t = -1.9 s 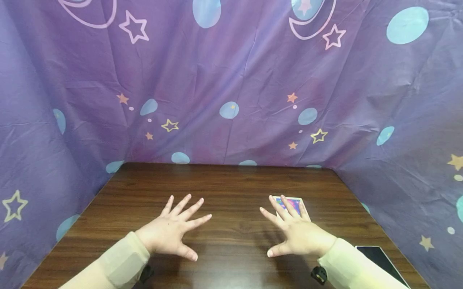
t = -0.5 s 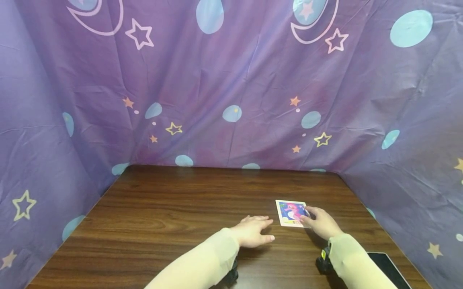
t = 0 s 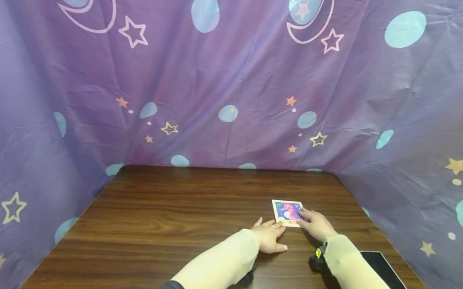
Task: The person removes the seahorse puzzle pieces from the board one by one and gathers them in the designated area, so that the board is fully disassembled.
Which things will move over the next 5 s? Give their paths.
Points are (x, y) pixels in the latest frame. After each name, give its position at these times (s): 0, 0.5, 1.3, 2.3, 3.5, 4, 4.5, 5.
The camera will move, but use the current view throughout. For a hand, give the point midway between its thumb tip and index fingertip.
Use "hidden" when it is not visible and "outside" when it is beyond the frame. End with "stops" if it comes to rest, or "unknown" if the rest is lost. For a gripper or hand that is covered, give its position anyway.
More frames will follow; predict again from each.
white-framed seahorse puzzle board: (289, 214) (279, 213) (249, 215) (228, 223) (225, 227) stops
left hand: (291, 234) (279, 235) (247, 238) unknown
right hand: (301, 214) (292, 213) (266, 217) (247, 226) (245, 230) (243, 227) (228, 215) (224, 216)

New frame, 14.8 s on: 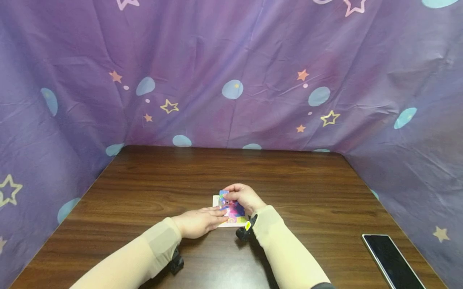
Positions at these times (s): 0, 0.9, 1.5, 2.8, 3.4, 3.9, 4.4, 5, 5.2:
blue and green puzzle piece: (224, 195) (256, 187) (275, 186) hidden (275, 187) stops
right hand: (230, 194) (262, 185) (279, 183) (254, 184) (233, 198) (231, 201) stops

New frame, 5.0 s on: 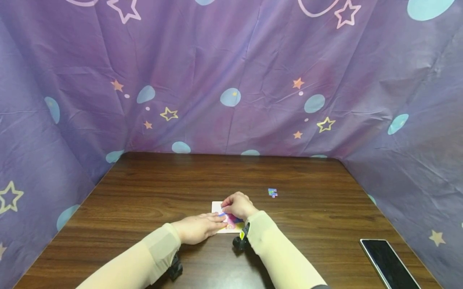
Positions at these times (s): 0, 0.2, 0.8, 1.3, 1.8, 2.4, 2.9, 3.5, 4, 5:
pink puzzle piece: hidden hidden hidden (227, 206) (228, 206) (229, 206) (228, 206) (228, 206) (229, 205) (247, 197)
right hand: (229, 208) (228, 208) (229, 206) (230, 205) (232, 205) (233, 205) (233, 204) (233, 204) (233, 203) (252, 194)

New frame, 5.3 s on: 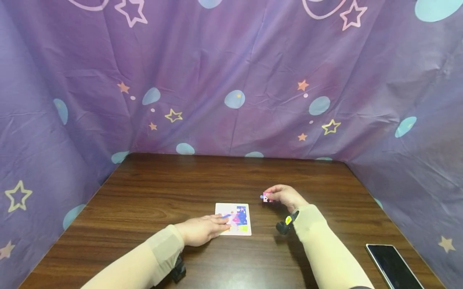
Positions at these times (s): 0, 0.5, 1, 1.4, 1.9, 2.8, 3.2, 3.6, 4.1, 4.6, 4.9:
pink puzzle piece: (266, 197) (287, 195) stops
right hand: (271, 194) (290, 193) (295, 193) (294, 193) (290, 187) (246, 205) (245, 208) stops

